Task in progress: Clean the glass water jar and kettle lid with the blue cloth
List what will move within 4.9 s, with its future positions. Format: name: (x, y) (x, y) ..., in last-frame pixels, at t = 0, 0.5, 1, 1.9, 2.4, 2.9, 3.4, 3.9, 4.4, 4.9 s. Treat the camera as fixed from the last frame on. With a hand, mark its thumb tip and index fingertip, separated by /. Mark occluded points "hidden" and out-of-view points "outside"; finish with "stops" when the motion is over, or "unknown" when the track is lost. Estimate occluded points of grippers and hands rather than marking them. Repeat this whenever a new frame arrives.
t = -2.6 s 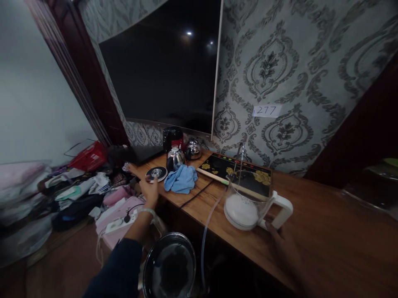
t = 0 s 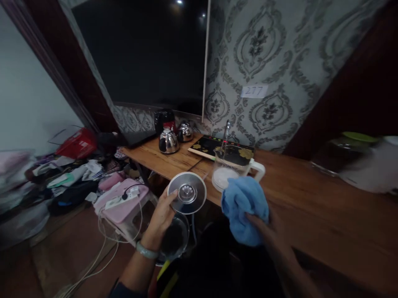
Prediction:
round steel kettle lid with white rim: (187, 193) (227, 219) (209, 199) (210, 204) (225, 219) (207, 200) (210, 197) (215, 212) (212, 208) (204, 198)
blue cloth: (245, 209) (234, 197) (236, 200) (225, 213) (230, 190) (216, 205) (218, 204) (219, 203) (232, 204) (238, 223)
left hand: (180, 190)/(180, 183) (224, 212)/(223, 202) (204, 198)/(204, 192) (206, 200)/(209, 196) (214, 202)/(218, 198) (200, 195)/(204, 192) (208, 204)/(208, 199) (222, 217)/(220, 215) (208, 203)/(207, 197) (195, 195)/(195, 189)
right hand: (246, 211)/(249, 194) (249, 216)/(236, 199) (244, 207)/(246, 187) (231, 207)/(234, 194) (240, 207)/(242, 184) (229, 229)/(225, 203) unknown

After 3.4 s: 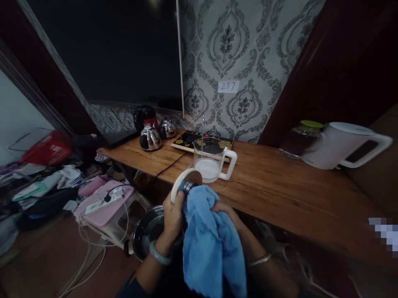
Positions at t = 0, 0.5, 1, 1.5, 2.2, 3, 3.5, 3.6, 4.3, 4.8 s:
round steel kettle lid with white rim: (186, 186) (191, 199) (188, 195) (181, 188) (186, 196) (196, 192) (196, 201) (196, 198) (185, 192) (190, 190)
blue cloth: (200, 195) (202, 194) (213, 194) (219, 209) (203, 205) (212, 212) (232, 193) (216, 188) (205, 204) (191, 197)
left hand: (183, 192)/(185, 188) (197, 202)/(196, 201) (183, 191)/(184, 187) (172, 185)/(174, 181) (182, 189)/(183, 185) (188, 191)/(190, 185) (190, 190)/(190, 191) (190, 190)/(192, 191) (178, 187)/(180, 185) (170, 187)/(187, 188)

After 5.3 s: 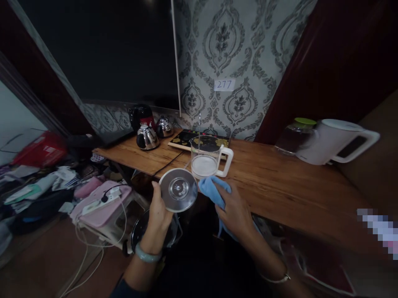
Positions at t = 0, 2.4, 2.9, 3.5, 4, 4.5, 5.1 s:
round steel kettle lid with white rim: (178, 190) (160, 155) stops
blue cloth: (215, 193) (218, 205) (126, 168) (126, 154) stops
left hand: (157, 179)/(172, 176) (172, 165)/(171, 155) (114, 160)/(98, 151) (146, 154)/(144, 149) (172, 163)/(173, 168) stops
right hand: (219, 203)/(210, 182) (219, 196)/(223, 182) (203, 194)/(195, 186) (242, 185)/(239, 189) (222, 176)/(227, 166) (223, 172)/(221, 172) (222, 172)/(220, 172)

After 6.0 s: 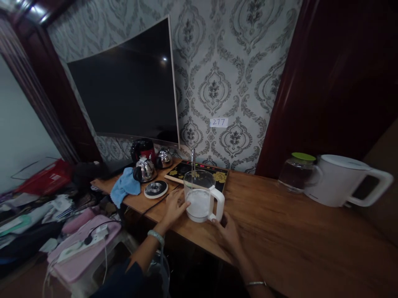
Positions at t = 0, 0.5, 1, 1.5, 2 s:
left hand: (188, 201)/(186, 191) (169, 196)/(168, 205) (169, 201)/(170, 206) stops
right hand: (213, 218)/(215, 217) (214, 219)/(213, 219) (215, 221)/(212, 222) (221, 216)/(218, 230) (222, 216)/(219, 229)

